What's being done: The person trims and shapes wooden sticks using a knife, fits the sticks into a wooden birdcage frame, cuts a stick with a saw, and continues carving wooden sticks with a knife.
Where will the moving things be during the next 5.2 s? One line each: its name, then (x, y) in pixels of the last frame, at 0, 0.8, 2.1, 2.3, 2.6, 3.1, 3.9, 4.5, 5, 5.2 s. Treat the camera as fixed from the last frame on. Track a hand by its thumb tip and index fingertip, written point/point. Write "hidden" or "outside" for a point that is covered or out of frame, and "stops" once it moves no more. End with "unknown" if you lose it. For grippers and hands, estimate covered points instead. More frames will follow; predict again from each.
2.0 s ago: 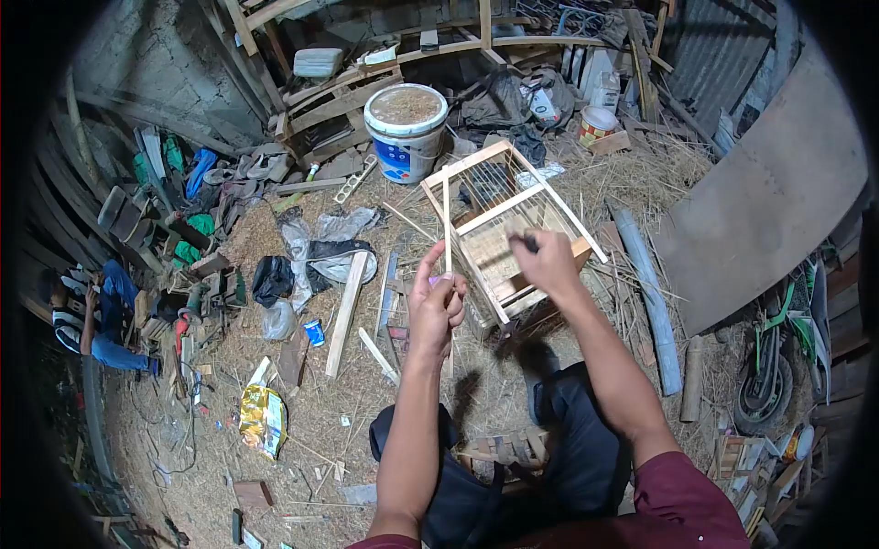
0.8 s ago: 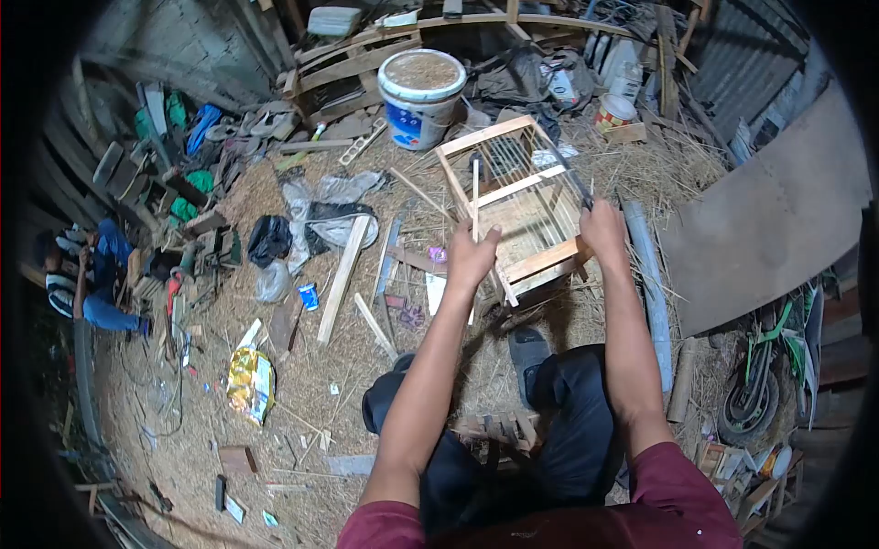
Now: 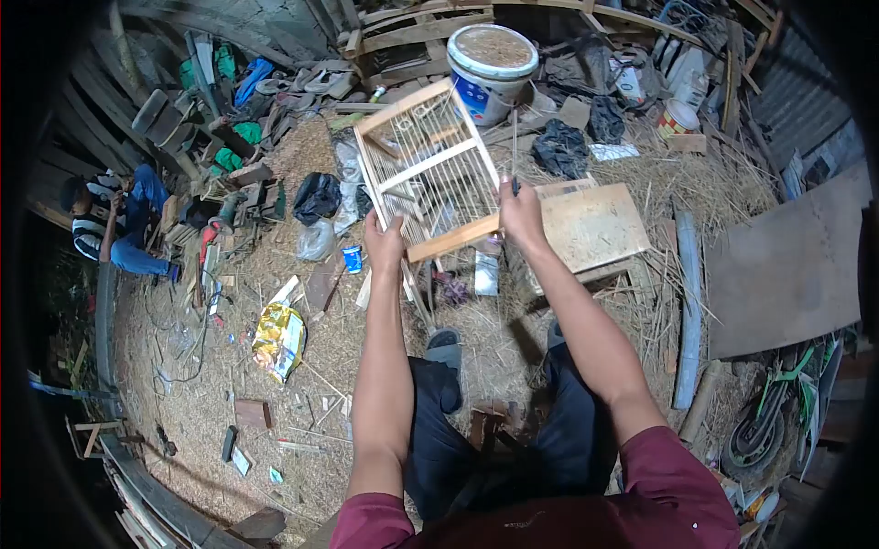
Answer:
knife with dark handle: (515, 158) (492, 200) (667, 161) (650, 173) (616, 176) (613, 183) (611, 186) (624, 177) stops
thin wooden stick: (389, 226) (398, 231) (601, 221) (604, 224) (595, 228) (597, 227) (597, 229) (607, 222) (614, 225) (614, 222)
wooden birdcage frame: (430, 178) (433, 218) (453, 226) stops
left hand: (397, 212)/(387, 206) (393, 216)/(399, 218) (602, 203)/(603, 200) (604, 216)/(607, 209) (593, 229)/(596, 221) (594, 229)/(596, 220) (591, 234)/(596, 223) (599, 228)/(606, 214) stops
right hand: (504, 176)/(501, 187) (484, 202)/(493, 212) (677, 187)/(649, 213) (665, 205)/(636, 237) (634, 208)/(613, 249) (631, 213)/(613, 254) (629, 216)/(605, 250) (644, 212)/(616, 236) (646, 217)/(622, 242) (647, 215)/(623, 238)

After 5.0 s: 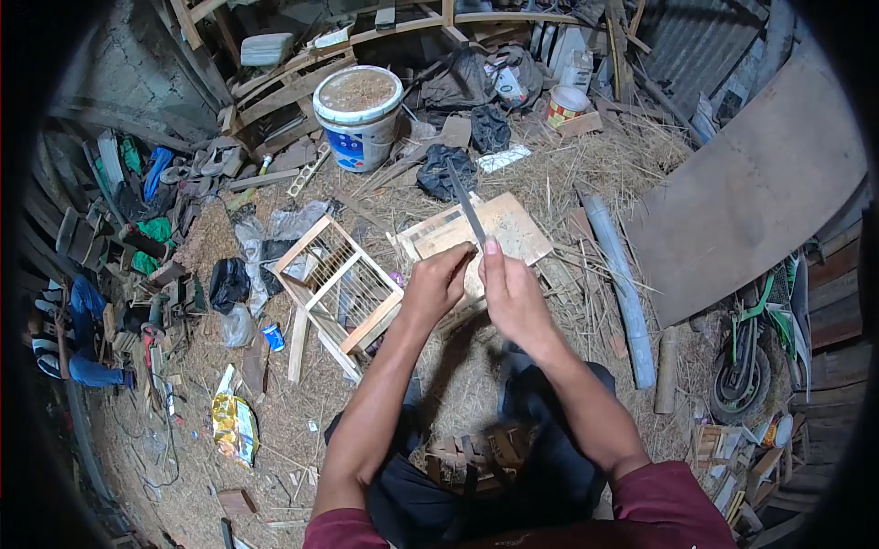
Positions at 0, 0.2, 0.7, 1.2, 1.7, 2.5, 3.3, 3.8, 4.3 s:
knife with dark handle: (467, 209) (469, 206) (466, 211) (455, 231) (430, 243) (458, 256) (490, 215) (493, 214) (503, 211)
thin wooden stick: (475, 254) (476, 250) (476, 253) (453, 253) (423, 238) (421, 253) (383, 236) (348, 230) (404, 246)
left hand: (465, 262)/(469, 247) (465, 260)/(470, 244) (466, 260)/(471, 246) (446, 237)/(446, 218) (405, 212)/(404, 203) (403, 223)/(394, 201) (323, 230)/(320, 218) (342, 225)/(345, 215) (406, 237)/(408, 234)
right hand: (492, 243)/(481, 273) (494, 239)/(483, 268) (490, 243)/(485, 275) (464, 243)/(461, 269) (440, 254)/(441, 275) (461, 287)/(471, 307) (474, 241)/(485, 248) (485, 236)/(498, 256) (485, 227)/(491, 232)

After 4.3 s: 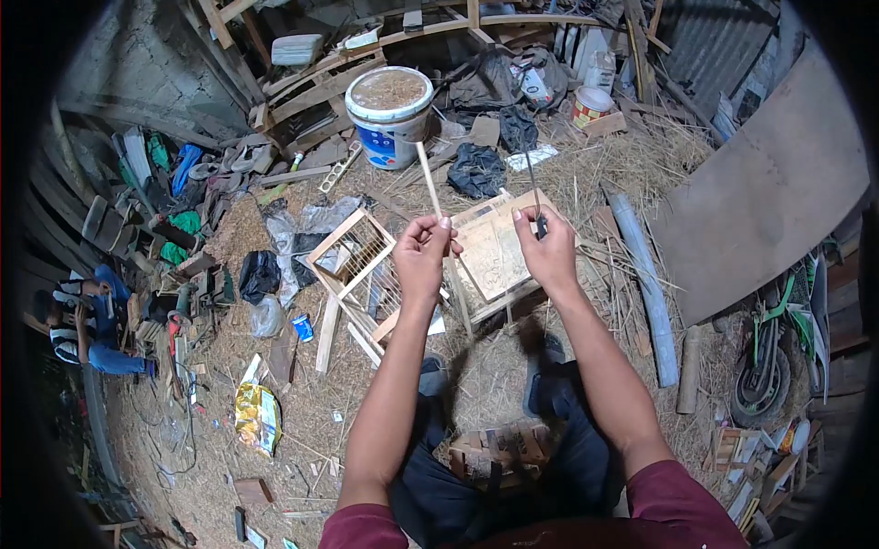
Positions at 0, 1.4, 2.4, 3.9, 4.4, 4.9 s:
knife with dark handle: (536, 199) (478, 248) (482, 240) (463, 237) (514, 215) (545, 208)
thin wooden stick: (442, 231) (483, 258) (466, 272) (470, 266) (465, 270) (506, 284)
left hand: (445, 221)/(447, 220) (487, 254)/(486, 236) (471, 257)/(472, 232) (474, 251)/(472, 225) (465, 251)/(469, 233) (496, 286)/(507, 269)
right hand: (519, 214)/(524, 219) (512, 268)/(516, 267) (500, 258)/(508, 261) (498, 253)/(506, 256) (516, 231)/(524, 239) (543, 212)/(549, 222)

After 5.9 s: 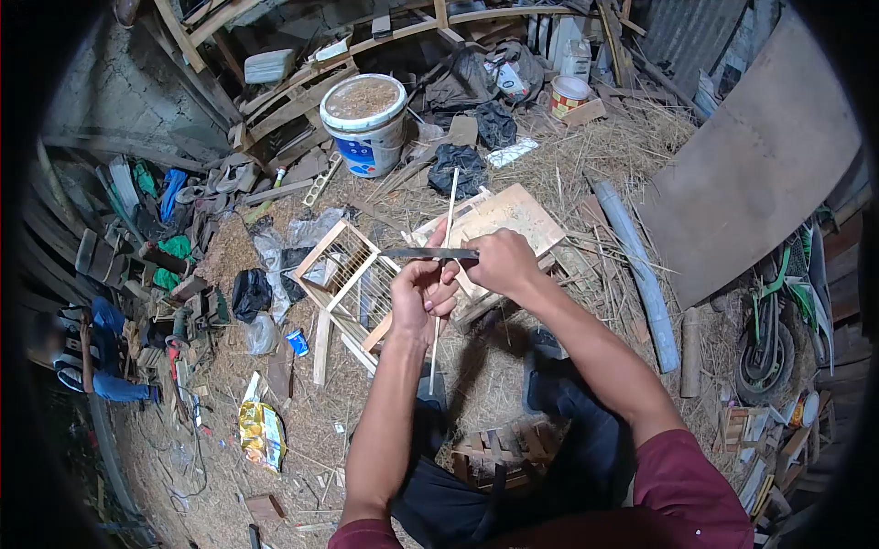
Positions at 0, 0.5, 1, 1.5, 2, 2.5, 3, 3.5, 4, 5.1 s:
knife with dark handle: (434, 253) (516, 200) (427, 245) (441, 240) (445, 249) (454, 233) (512, 189) (475, 227) (506, 209) (434, 256)
thin wooden stick: (442, 277) (450, 293) (438, 285) (449, 280) (450, 279) (450, 278) (431, 258) (399, 236) (410, 264) (450, 225)
left hand: (435, 262)/(444, 228) (446, 283)/(454, 240) (439, 263)/(441, 233) (453, 266)/(453, 236) (458, 267)/(451, 239) (461, 272)/(458, 242) (425, 243)/(428, 229) (389, 236)/(393, 229) (396, 268)/(397, 254) (444, 261)/(453, 267)
right hand: (477, 264)/(472, 257) (522, 204)/(526, 209) (469, 256)/(471, 253) (482, 250)/(479, 250) (484, 248)/(495, 247) (488, 247)/(493, 243) (501, 213)/(497, 242) (463, 242)/(471, 250) (500, 235)/(524, 246) (471, 271)/(475, 267)

